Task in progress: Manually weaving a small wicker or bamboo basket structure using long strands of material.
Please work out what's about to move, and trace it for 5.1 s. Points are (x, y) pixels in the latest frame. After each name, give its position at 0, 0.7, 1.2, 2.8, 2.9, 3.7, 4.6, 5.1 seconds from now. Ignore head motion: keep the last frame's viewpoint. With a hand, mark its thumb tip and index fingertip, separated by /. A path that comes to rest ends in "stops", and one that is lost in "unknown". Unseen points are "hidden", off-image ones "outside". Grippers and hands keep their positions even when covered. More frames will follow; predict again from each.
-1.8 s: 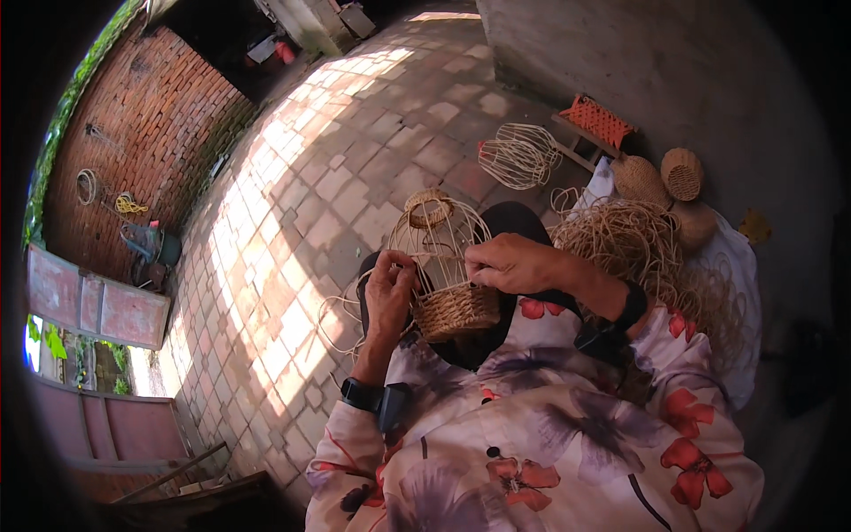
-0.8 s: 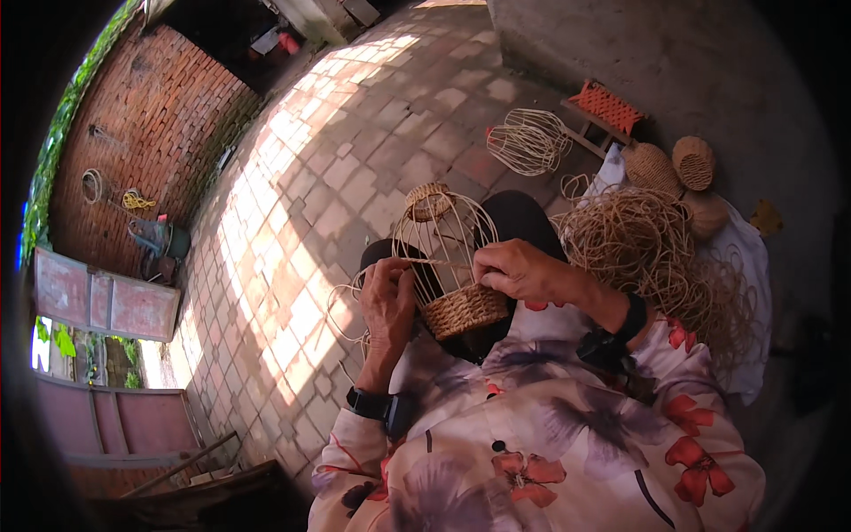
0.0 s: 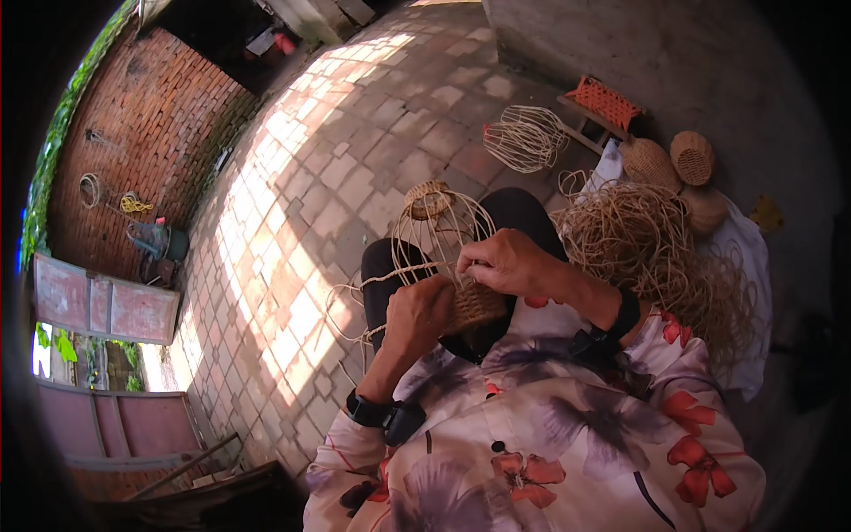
long wicker weaving strand: (406, 270) (406, 268) (402, 278) (395, 280) (394, 281) (376, 282) (394, 277) (396, 278)
right hand: (473, 272)/(462, 262) (487, 270)/(482, 264) (476, 286)/(476, 275) (474, 289)/(473, 280) (474, 289)/(471, 280) (478, 290)/(472, 282) (487, 286)/(481, 279) (480, 275)/(476, 271)

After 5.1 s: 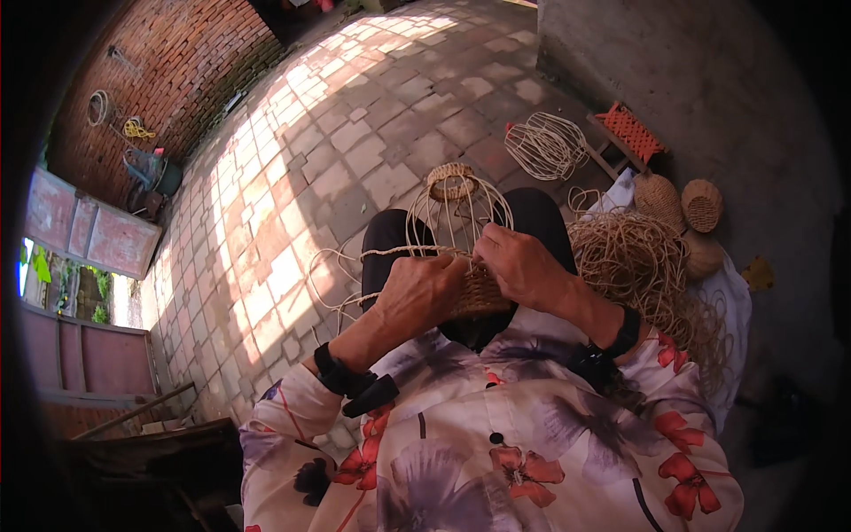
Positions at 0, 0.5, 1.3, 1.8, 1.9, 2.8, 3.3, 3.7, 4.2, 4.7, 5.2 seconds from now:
long wicker weaving strand: (406, 249) (395, 252) (400, 251) (374, 253) (373, 252) (385, 249) (377, 252) (377, 251) (387, 248) (386, 230) (411, 227)
left hand: (456, 286)/(448, 280) (469, 278)/(471, 270) (462, 286)/(474, 274) (437, 279)/(434, 276) (436, 280)/(433, 278) (450, 282)/(447, 277) (440, 283)/(439, 281) (438, 281)/(436, 280) (429, 262)/(427, 255) (447, 254)/(437, 231) (421, 275)/(413, 277)
right hand: (492, 265)/(489, 259) (488, 271)/(486, 266) (486, 280)/(481, 273) (485, 282)/(481, 275) (484, 282)/(482, 275) (470, 280)/(476, 274) (482, 275)/(473, 272) (476, 270)/(470, 264) (466, 272)/(476, 270) (468, 268)/(477, 262) (473, 236)/(472, 204)

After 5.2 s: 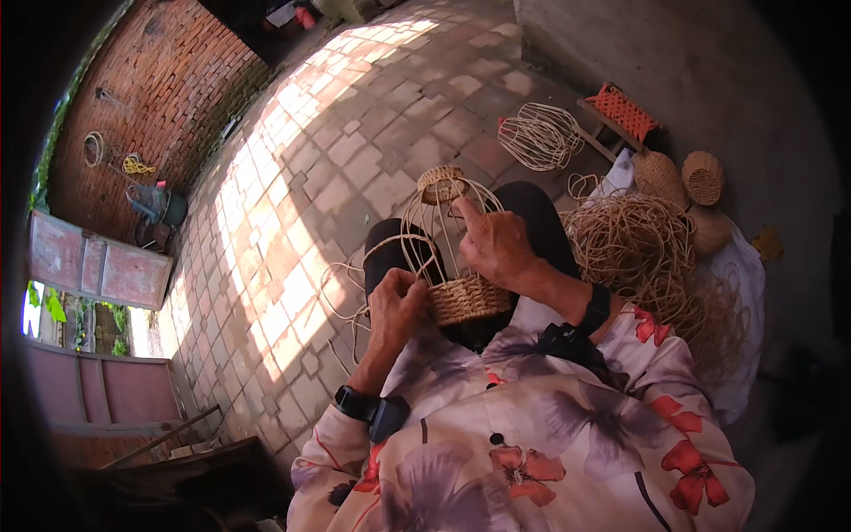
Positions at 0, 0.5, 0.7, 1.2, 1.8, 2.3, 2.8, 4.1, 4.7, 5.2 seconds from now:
long wicker weaving strand: (406, 237) (438, 261) (437, 266) (396, 232) (405, 219) (409, 270) (430, 237) (443, 267) stops
left hand: (421, 282)/(414, 285) (422, 286)/(417, 288) (422, 290)/(418, 290) (418, 264)/(415, 258) (446, 240)/(443, 226) (376, 307)/(367, 293) (419, 262)/(425, 258) (413, 280)/(410, 277) (417, 281)/(416, 271) (418, 286)/(418, 276)
right hand: (467, 238)/(463, 207) (493, 241)/(489, 221) (462, 272)/(460, 223) (454, 284)/(447, 212) (468, 273)/(463, 203) (473, 269)/(469, 200) (479, 266)/(473, 201) (488, 268)/(485, 193) stops

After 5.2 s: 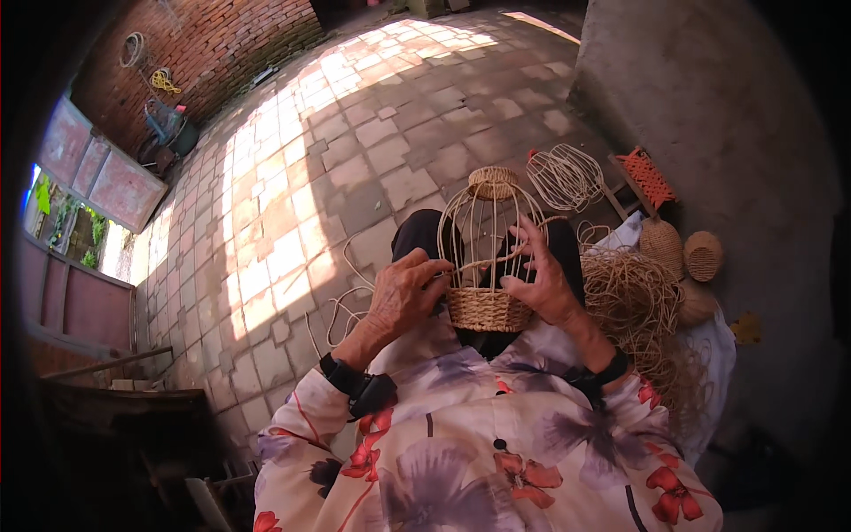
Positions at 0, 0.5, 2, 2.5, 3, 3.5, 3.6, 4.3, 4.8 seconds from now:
long wicker weaving strand: (469, 266) (372, 293) (412, 247) (435, 222) (436, 217) (453, 255) (469, 235) (464, 269) (482, 266)
left hand: (439, 278)/(441, 268) (245, 318)/(242, 319) (438, 269)/(445, 266) (465, 279)/(472, 259) (466, 281)/(465, 251) (425, 266)/(429, 265) (444, 255)/(447, 255) (438, 289)/(433, 269) (449, 281)/(449, 267)
right hand: (507, 282)/(524, 215) (509, 278)/(525, 215) (545, 257)/(552, 211) (557, 233)/(569, 209) (517, 235)/(510, 201) (532, 244)/(524, 212) stops

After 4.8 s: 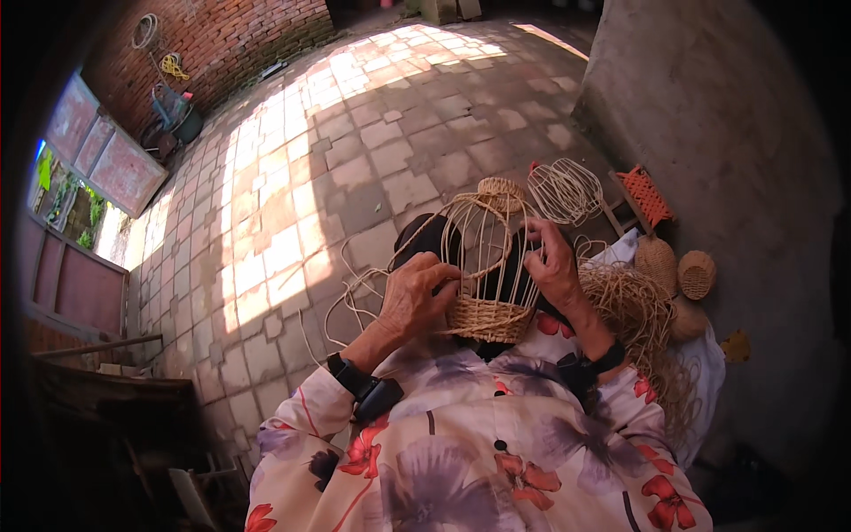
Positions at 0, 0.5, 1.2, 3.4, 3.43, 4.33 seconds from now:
long wicker weaving strand: (484, 271) (449, 263) (411, 270) (463, 265) (464, 264) (430, 218)
left hand: (450, 284)/(451, 271) (412, 270)/(410, 260) (325, 273)/(324, 266) (451, 308)/(444, 302) (447, 307)/(441, 304) (456, 244)/(463, 252)
right hand: (535, 254)/(529, 223) (538, 256)/(531, 225) (545, 250)/(545, 226) (536, 240)/(529, 214) (536, 240)/(529, 214) (502, 214)/(504, 192)

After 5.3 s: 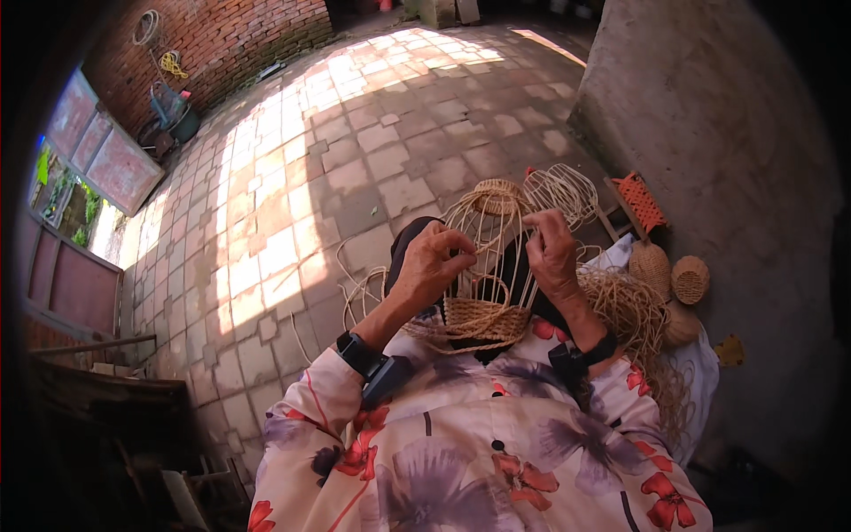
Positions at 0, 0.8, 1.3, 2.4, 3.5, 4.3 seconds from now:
long wicker weaving strand: (489, 243) (452, 244) (297, 246) (310, 291) (395, 289) (408, 296)
left hand: (467, 257)/(467, 250) (418, 250)/(419, 231) (213, 252)/(211, 237) (223, 279)/(219, 267) (341, 270)/(343, 270) (365, 260)/(371, 267)
right hand: (538, 237)/(529, 220) (513, 250)/(526, 208) (516, 252)/(528, 216) (510, 249)/(524, 217) (536, 269)/(543, 246) (497, 235)/(505, 218)

